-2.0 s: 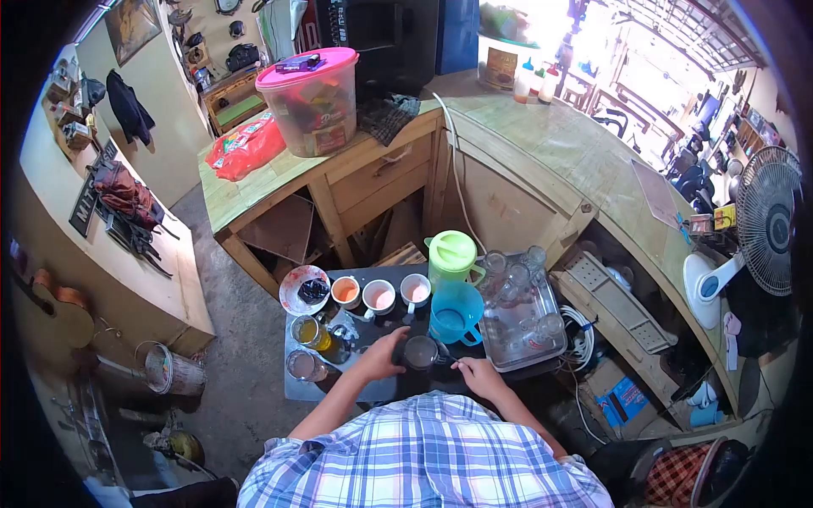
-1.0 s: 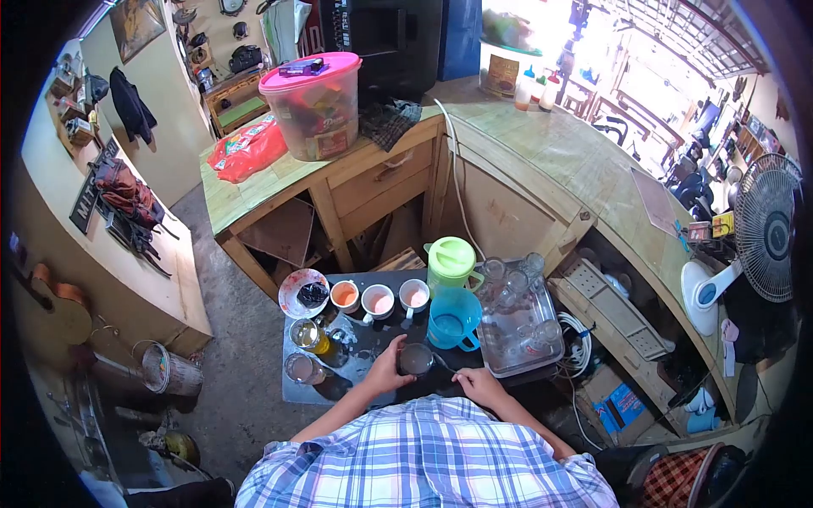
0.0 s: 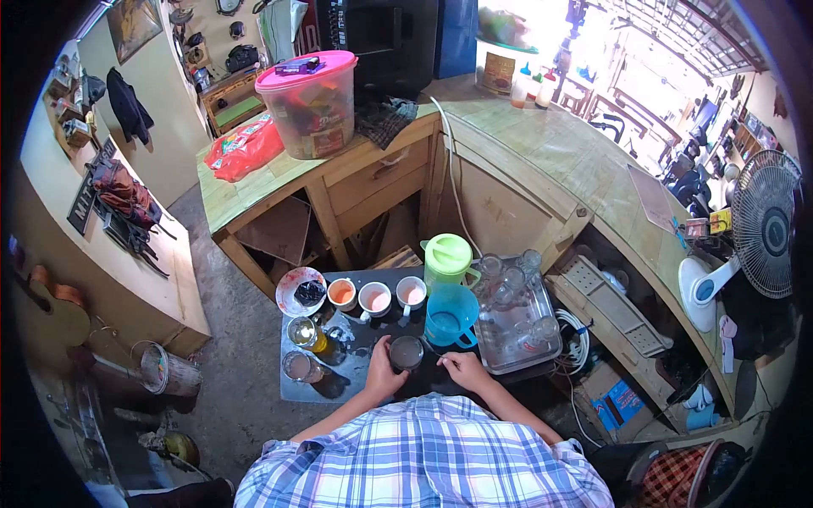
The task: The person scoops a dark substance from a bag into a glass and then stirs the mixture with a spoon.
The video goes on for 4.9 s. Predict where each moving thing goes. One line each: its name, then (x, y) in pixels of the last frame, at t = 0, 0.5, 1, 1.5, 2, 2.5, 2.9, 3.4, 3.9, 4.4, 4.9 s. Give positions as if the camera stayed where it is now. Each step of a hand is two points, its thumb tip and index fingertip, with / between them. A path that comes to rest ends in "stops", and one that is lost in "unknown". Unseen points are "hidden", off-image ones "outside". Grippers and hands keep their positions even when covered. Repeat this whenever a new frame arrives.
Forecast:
left hand: (410, 372)/(389, 336) (413, 370)/(388, 331) (412, 371)/(381, 334) (409, 365)/(377, 334) (407, 364)/(378, 331) (408, 361)/(375, 327) (405, 368)/(377, 343) (398, 363)/(379, 344) (412, 357)/(378, 326) (415, 361)/(379, 330) (414, 366)/(381, 335)

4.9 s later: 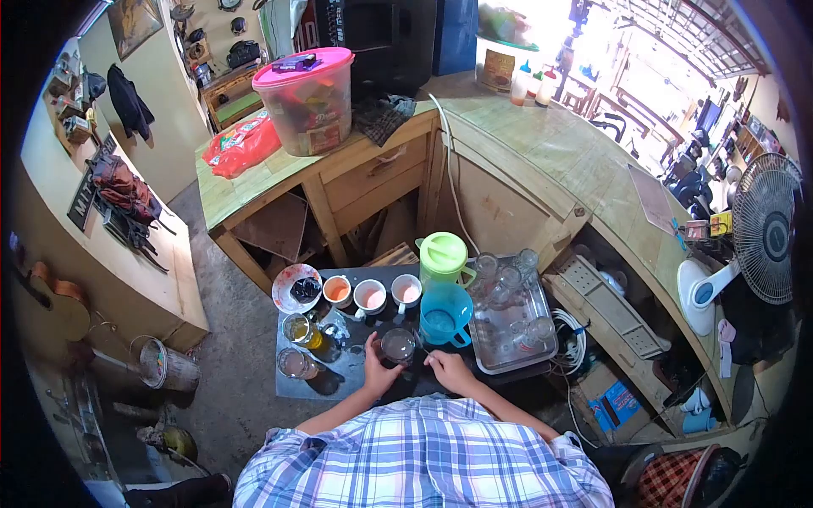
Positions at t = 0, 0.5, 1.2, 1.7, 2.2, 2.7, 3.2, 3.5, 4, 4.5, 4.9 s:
glass mug of dark drink: (398, 345) (396, 341) (398, 339) (398, 338) (395, 337) (394, 337) (391, 340) (387, 343) (390, 339) (379, 347) (384, 345)
metal spoon: (423, 348) (420, 345) (421, 350) (423, 355) (417, 344) (408, 338) (393, 329) (387, 337) (392, 321) (374, 341) (382, 341)
left hand: (408, 365)/(375, 332) (412, 357)/(376, 325) (404, 356)/(374, 330) (398, 353)/(367, 329) (397, 358)/(377, 347) (397, 355)/(381, 351) (396, 355)/(379, 349) (397, 355)/(384, 346) stops
right hand: (431, 358)/(427, 360) (426, 358)/(424, 361) (423, 363)/(421, 367) (425, 368)/(426, 370) (422, 356)/(424, 356) (422, 350)/(419, 342) (405, 341)/(401, 336) (402, 342)/(397, 338) (400, 332)/(396, 328) (381, 330)/(383, 327) (398, 342)/(396, 338)

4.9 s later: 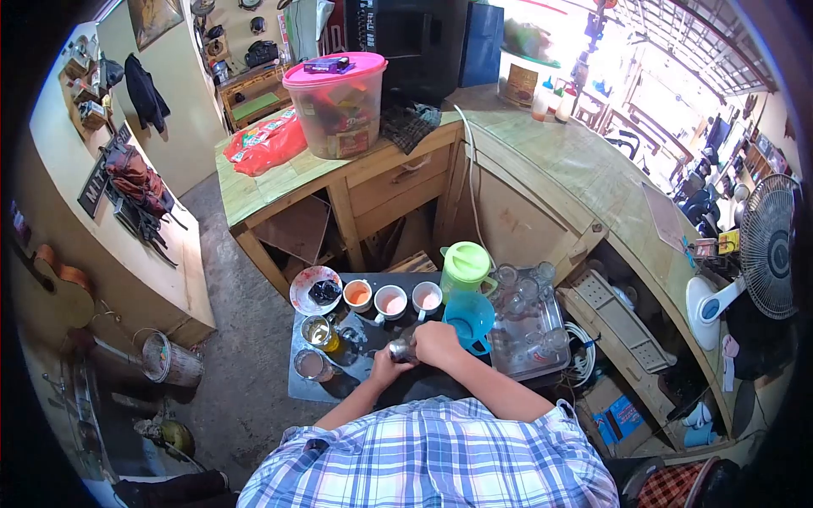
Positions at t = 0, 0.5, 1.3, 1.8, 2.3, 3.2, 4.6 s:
metal spoon: (405, 347) (412, 335) (412, 342) (424, 328) (409, 338) (416, 327) (410, 335)

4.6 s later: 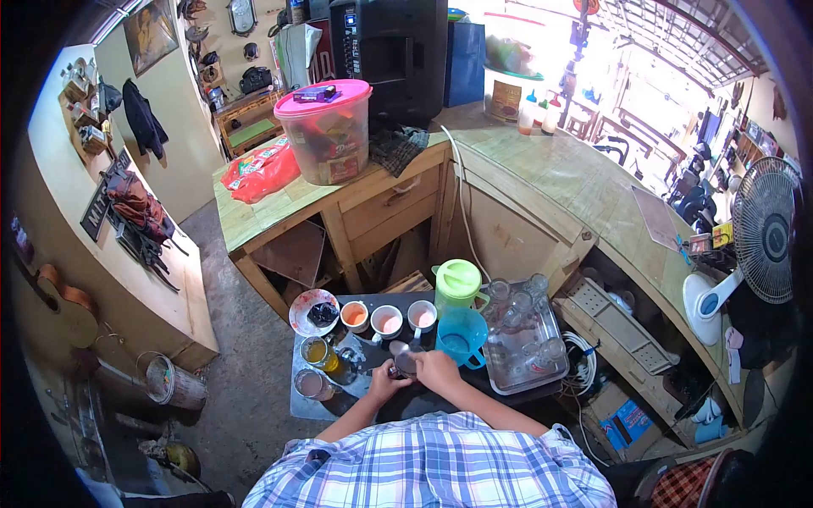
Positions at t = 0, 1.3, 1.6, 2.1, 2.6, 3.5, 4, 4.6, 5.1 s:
metal spoon: (405, 352) (426, 376) (432, 353) (413, 346) (401, 360) (428, 376) (401, 366) (401, 365) (437, 372)
right hand: (416, 362)/(409, 359) (439, 380)/(432, 376) (440, 365)/(437, 359) (422, 358)/(417, 350) (415, 368)/(407, 363) (440, 379)/(432, 375) (417, 371)/(409, 367) (416, 372)/(407, 365) (449, 377)/(444, 373)

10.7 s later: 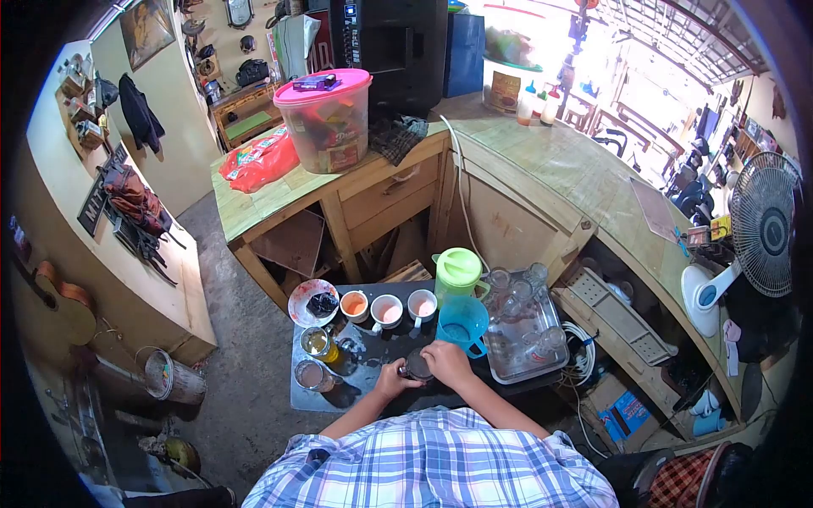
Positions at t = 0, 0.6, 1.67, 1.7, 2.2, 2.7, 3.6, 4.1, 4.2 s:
glass mug of dark drink: (417, 366) (417, 366) (420, 365) (420, 365) (421, 364) (366, 346) (388, 353) hidden hidden
metal spoon: (422, 353) (421, 355) (428, 360) (429, 359) (449, 362) (453, 359) (549, 363) (560, 400) (562, 402)
left hand: (423, 382)/(409, 370) (423, 382)/(409, 369) (423, 383)/(410, 369) (423, 383)/(410, 368) (422, 382)/(409, 369) (373, 362)/(360, 363) (494, 350)/(482, 319) (531, 301)/(543, 268) (533, 302)/(545, 269)
right hand: (424, 354)/(425, 353) (424, 354)/(424, 354) (432, 357)/(430, 356) (433, 355)/(431, 354) (467, 365)/(464, 361) (483, 358)/(478, 351) (538, 392)/(536, 378) (552, 412)/(552, 400) (552, 415)/(554, 403)

